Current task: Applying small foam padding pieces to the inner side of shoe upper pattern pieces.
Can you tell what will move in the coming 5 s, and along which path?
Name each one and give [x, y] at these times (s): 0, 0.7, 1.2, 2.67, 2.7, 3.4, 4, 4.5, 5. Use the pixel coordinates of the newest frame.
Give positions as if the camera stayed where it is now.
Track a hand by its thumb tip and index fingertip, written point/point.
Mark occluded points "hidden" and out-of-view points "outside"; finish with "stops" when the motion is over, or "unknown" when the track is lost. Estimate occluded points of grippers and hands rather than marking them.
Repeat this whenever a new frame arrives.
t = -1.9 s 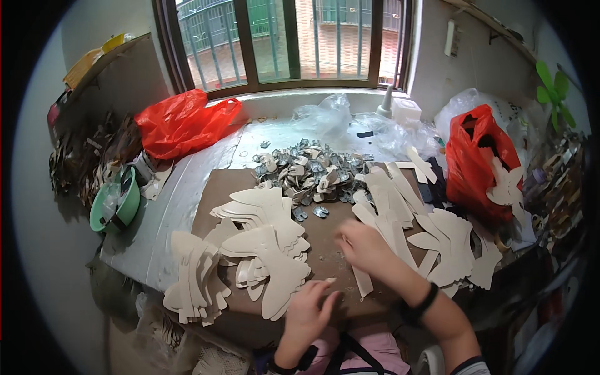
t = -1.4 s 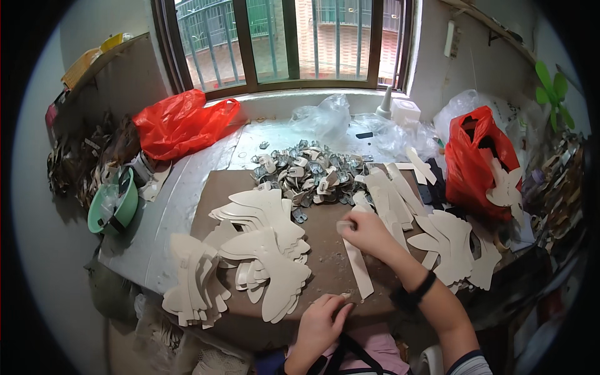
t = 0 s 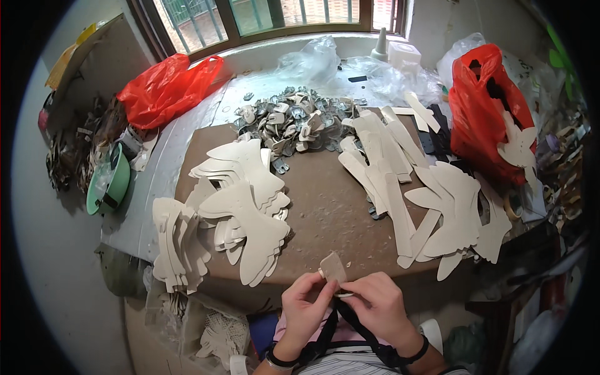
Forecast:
narrow beige strip: [334, 274] [340, 302] [340, 292] hidden hidden hidden hidden hidden hidden
thick white handwritten notebook: hidden hidden hidden [527, 199] [528, 201] [550, 248] [549, 235] [543, 235] [541, 238]
left hand: [334, 283]/[330, 274] [336, 299]/[337, 287] [346, 307]/[339, 292] [342, 295]/[342, 293] [343, 295]/[343, 293] [335, 292]/[337, 286] [340, 299]/[340, 298] stops
right hand: [350, 297]/[350, 288] [352, 297]/[353, 284] [353, 297]/[355, 281] [522, 216]/[522, 221] [523, 214]/[523, 220] [544, 275]/[557, 264] [546, 272]/[557, 257] [542, 269]/[553, 255] [538, 273]/[550, 258]

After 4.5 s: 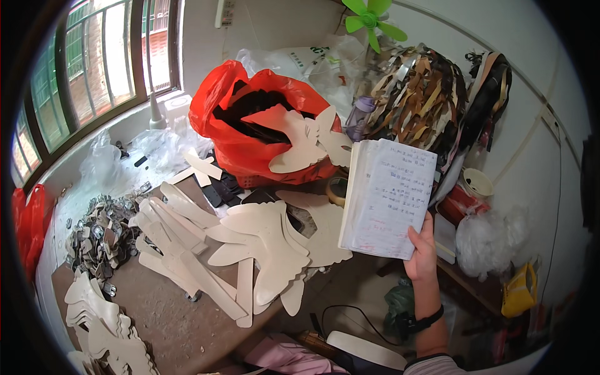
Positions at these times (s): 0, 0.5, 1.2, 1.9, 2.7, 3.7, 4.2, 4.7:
thick white handwritten notebook: [388, 200] [389, 203] [391, 207] [392, 209] hidden [440, 227] [442, 233] [443, 225]

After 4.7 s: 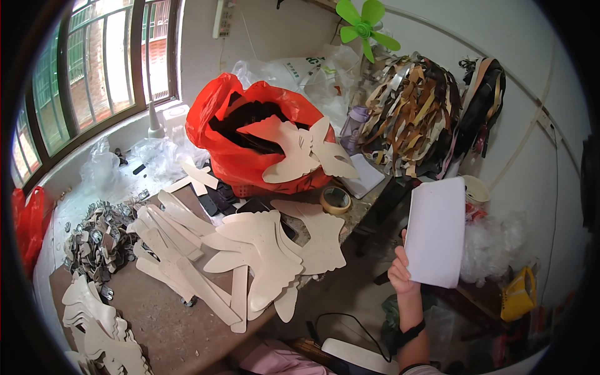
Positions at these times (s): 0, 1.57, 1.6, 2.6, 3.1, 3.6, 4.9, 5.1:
thick white handwritten notebook: [435, 232] [329, 221] stops
yellow-covered lined notebook: [363, 175] [363, 175] [363, 175] [368, 182] [402, 182] [404, 208] [437, 237] [445, 242]
left hand: outside outside outside [243, 365]/[243, 362] [242, 364]/[243, 363] [247, 366]/[248, 363] [254, 367]/[255, 364] [257, 370]/[257, 368]
right hand: [416, 245]/[404, 230] [355, 220]/[358, 214] [356, 214]/[360, 208] [361, 163]/[369, 149] [417, 204]/[412, 192] [413, 228]/[413, 216] [422, 250]/[418, 233] [425, 253]/[421, 234]

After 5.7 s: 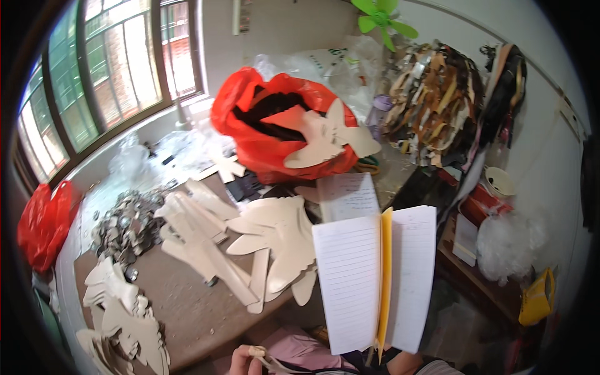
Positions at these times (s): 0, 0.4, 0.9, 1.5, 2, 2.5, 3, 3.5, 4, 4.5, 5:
narrow beige strip: [272, 362] hidden hidden hidden hidden hidden hidden hidden hidden hidden [246, 348]
yellow-covered lined notebook: [377, 279] [306, 319] [259, 334] [263, 334] [257, 332] [259, 331] [259, 333] [270, 331] [290, 330] [411, 168] [399, 167]
left hand: [259, 358]/[262, 353] [275, 360]/[278, 345] outside/[245, 365] outside/[230, 367] [226, 373]/[224, 364] unknown
right hand: [390, 275]/[365, 262] [335, 313]/[300, 311] [287, 344]/[270, 307] [275, 319]/[251, 319] [276, 323]/[265, 312] [277, 326]/[266, 313] [286, 323]/[273, 311] [295, 330]/[287, 310] [318, 325]/[307, 304] [421, 170]/[416, 168] [408, 170]/[426, 170]

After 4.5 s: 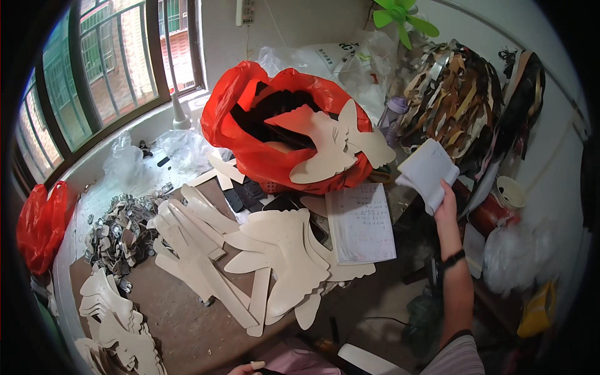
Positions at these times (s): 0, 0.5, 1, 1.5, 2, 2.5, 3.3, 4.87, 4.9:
narrow beige strip: hidden [245, 370] [236, 371] [192, 372] outside outside outside outside outside
small metal buckle: hidden hidden [229, 373] outside outside outside outside outside outside
yellow-covered lined notebook: [428, 174] [415, 172] [405, 176] stops
left hand: outside/[261, 367] [250, 374]/[238, 359] [231, 374]/[220, 365] outside outside outside outside outside outside
right hand: [440, 179]/[434, 175] [425, 177]/[443, 177] [257, 374]/[245, 368] outside outside outside outside outside outside

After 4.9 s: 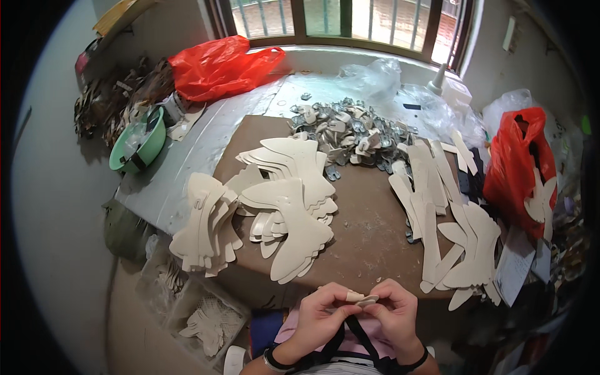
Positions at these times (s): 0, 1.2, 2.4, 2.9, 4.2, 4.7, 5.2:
beige shoe upper piece: [293, 216] [294, 212] [332, 266] [370, 299] [371, 308] [377, 334] [373, 334]
narrow beige strip: [367, 298] [352, 314] [361, 348] [384, 321] [370, 322] hidden hidden
small metal buckle: [367, 302] [370, 304] [375, 317] [391, 316] [382, 315] hidden hidden
left hand: [358, 310]/[355, 297] [313, 244]/[294, 225] [326, 295]/[319, 278] [362, 320]/[362, 311] [366, 325]/[372, 311] [363, 346]/[376, 334] [359, 349]/[375, 337]
right hand: [365, 306]/[368, 301] [369, 307]/[371, 303] [371, 317]/[375, 308] [385, 317]/[391, 307] [380, 314]/[388, 295] [381, 344]/[386, 337] [379, 359]/[381, 353]

